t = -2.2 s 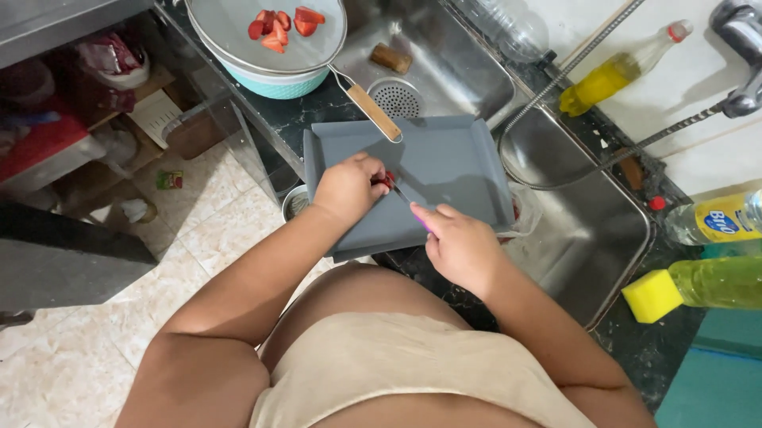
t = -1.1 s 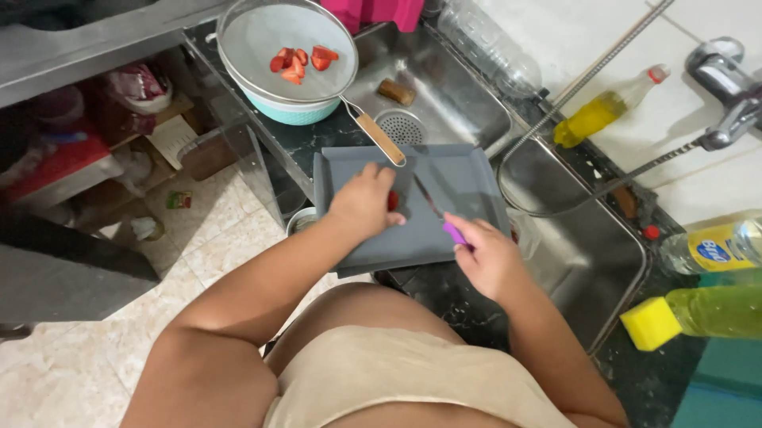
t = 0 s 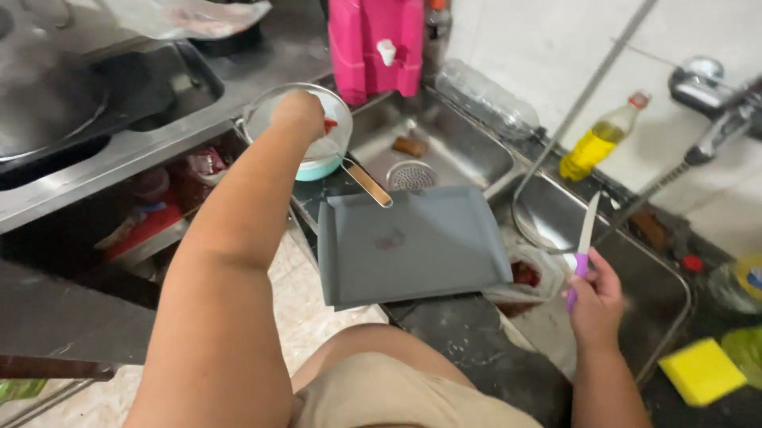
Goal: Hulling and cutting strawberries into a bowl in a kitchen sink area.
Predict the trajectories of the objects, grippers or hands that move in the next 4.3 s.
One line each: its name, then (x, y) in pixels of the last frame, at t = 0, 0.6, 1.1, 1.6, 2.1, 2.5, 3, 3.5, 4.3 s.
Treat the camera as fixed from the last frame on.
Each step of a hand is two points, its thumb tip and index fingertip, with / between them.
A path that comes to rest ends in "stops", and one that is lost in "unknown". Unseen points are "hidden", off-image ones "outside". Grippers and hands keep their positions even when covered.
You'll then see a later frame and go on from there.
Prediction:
purple-handled knife: (583, 250) (600, 256) (582, 259) (454, 252) (413, 236) (421, 239) (520, 241) (559, 229) (598, 255)
red strawberry: hidden hidden hidden hidden hidden (527, 266) (567, 272) (545, 257) (552, 275)
left hand: (321, 134)/(320, 137) (483, 170)/(491, 161) (479, 287)/(482, 271) (421, 272)/(424, 278) (380, 261)/(382, 266) (389, 260)/(390, 266) (481, 262)/(501, 257) (549, 269)/(541, 256) (549, 283)/(557, 276)
right hand: (575, 278)/(591, 252) (589, 285)/(596, 263) (561, 270)/(568, 262) (516, 250)/(522, 246) (500, 254)/(504, 262) (512, 277)/(525, 270) (567, 279)/(573, 260) (543, 273)/(559, 259) (592, 255)/(591, 246)

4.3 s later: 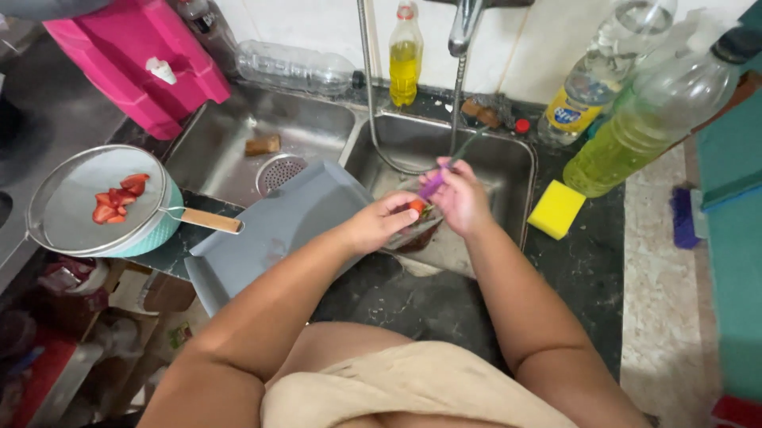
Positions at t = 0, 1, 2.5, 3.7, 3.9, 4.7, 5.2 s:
purple-handled knife: (445, 169) (401, 199) (429, 196) (296, 265) stops
red strawberry: (417, 207) (396, 209) (305, 244) (278, 253) stops
left hand: (417, 216)/(423, 204) (400, 217)/(399, 204) (310, 253)/(304, 232) (286, 256)/(277, 251) stops
right hand: (441, 172)/(438, 164) (395, 221)/(416, 207) (429, 208)/(430, 208) (332, 284)/(302, 266) (330, 287)/(304, 269) (323, 284)/(296, 266) (322, 283)/(295, 265)

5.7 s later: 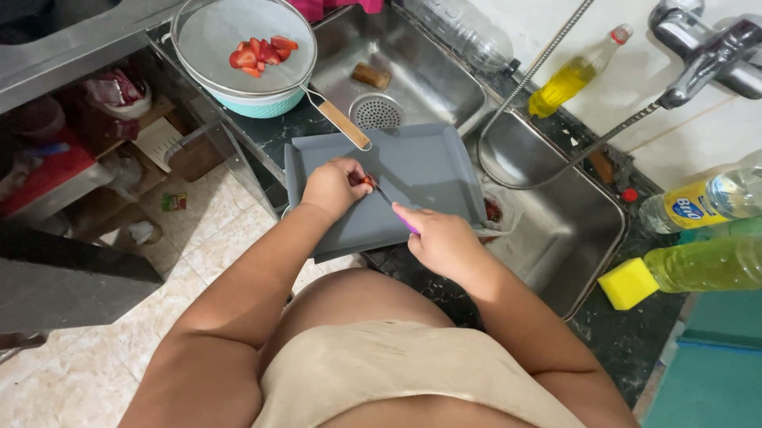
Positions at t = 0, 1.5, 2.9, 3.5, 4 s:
purple-handled knife: (394, 207) (387, 202) (518, 191) stops
red strawberry: (367, 181) (368, 179) (402, 193) (239, 2) (236, 0)
left hand: (368, 189)/(362, 180) (367, 187)/(361, 179) (405, 203)/(406, 194) (252, 15)/outside (239, 21)/(244, 14)
right hand: (415, 234)/(393, 205) (405, 225)/(384, 198) (515, 223)/(526, 190) (511, 213)/(528, 187) (512, 212)/(529, 185)

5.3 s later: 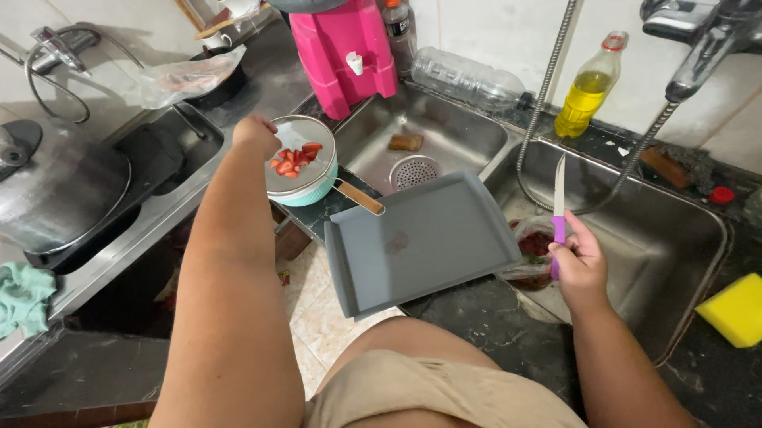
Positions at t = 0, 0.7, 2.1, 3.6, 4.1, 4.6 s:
purple-handled knife: (558, 216) (600, 215) (629, 220) (588, 220) (584, 227) (577, 234)
left hand: (280, 148)/(275, 135) (373, 114)/(368, 105) (552, 269)/(560, 264) (582, 213)/(576, 216) (563, 232)/(568, 222) (560, 231)/(563, 224)
right hand: (555, 246)/(567, 213) (585, 251)/(593, 217) (618, 251)/(620, 236) (580, 237)/(578, 236) (574, 239)/(579, 243) (568, 243)/(576, 260)

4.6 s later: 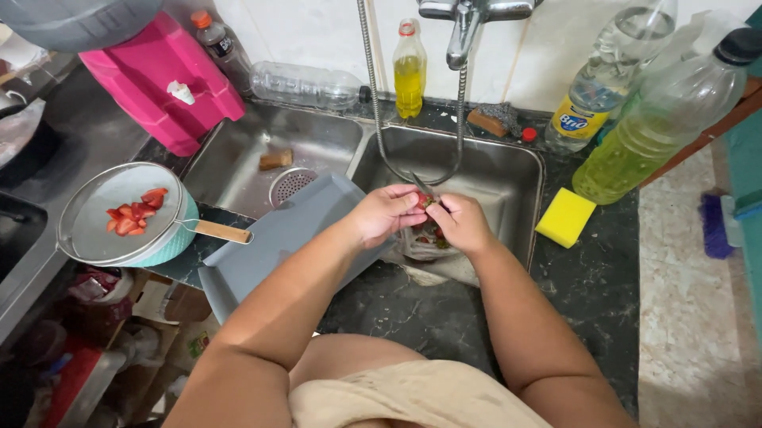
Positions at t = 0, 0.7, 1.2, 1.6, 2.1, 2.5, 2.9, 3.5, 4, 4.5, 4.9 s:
purple-handled knife: (431, 194) (424, 193) (439, 196) (424, 199) (321, 263) (298, 271) (299, 271) (299, 275) (299, 274) (301, 277) (294, 271)
red strawberry: (423, 201) (422, 203) (402, 197) (323, 242) (283, 262) (284, 259) (285, 261) stops
left hand: (418, 196)/(422, 189) (423, 196)/(427, 196) (392, 193)/(404, 188) (328, 252)/(330, 233) (290, 273)/(276, 258) (293, 264)/(283, 258) stops
right hand: (426, 204)/(439, 216) (428, 200)/(440, 217) (449, 187)/(444, 224) (433, 212)/(430, 190) (346, 274)/(324, 257) (326, 286)/(302, 274) (327, 286)/(304, 274) (327, 290)/(304, 275) (322, 286)/(301, 274) (326, 290)/(302, 277) (317, 284)/(295, 273)

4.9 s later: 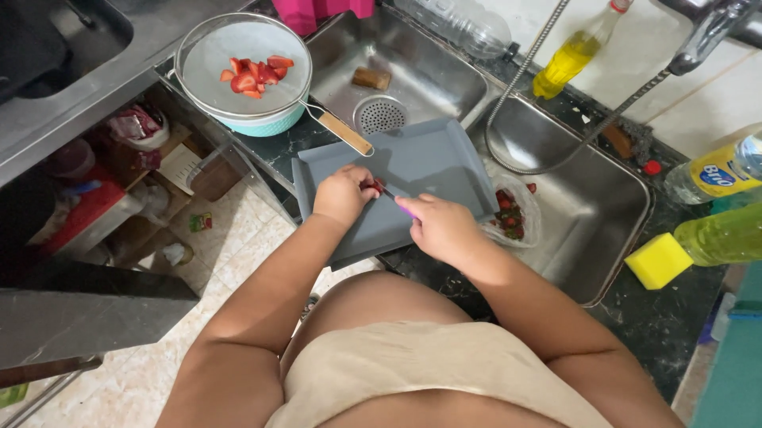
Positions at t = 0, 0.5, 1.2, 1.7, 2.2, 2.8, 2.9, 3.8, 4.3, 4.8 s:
purple-handled knife: (399, 201) (401, 210) (559, 191) (564, 191) (566, 192) (591, 195) (598, 198) (592, 205) (566, 199) (550, 200)
red strawberry: (374, 187) (375, 185) (412, 186) (283, 78) hidden hidden hidden hidden hidden hidden
left hand: (376, 193)/(369, 185) (374, 195)/(367, 182) (408, 192)/(410, 190) (286, 74)/(283, 84) (296, 63)/(283, 40) (513, 206)/(514, 201) (515, 218)/(514, 214) (538, 203)/(532, 198) (551, 191)/(552, 186) (541, 204)/(544, 192)
right hand: (418, 222)/(397, 202) (427, 235)/(405, 215) (566, 221)/(567, 191) (566, 218)/(570, 191) (567, 218)/(571, 191) (575, 218)/(580, 202) (579, 222)/(586, 205) (578, 218)/(575, 213) (554, 207)/(553, 204) (537, 207)/(547, 210)

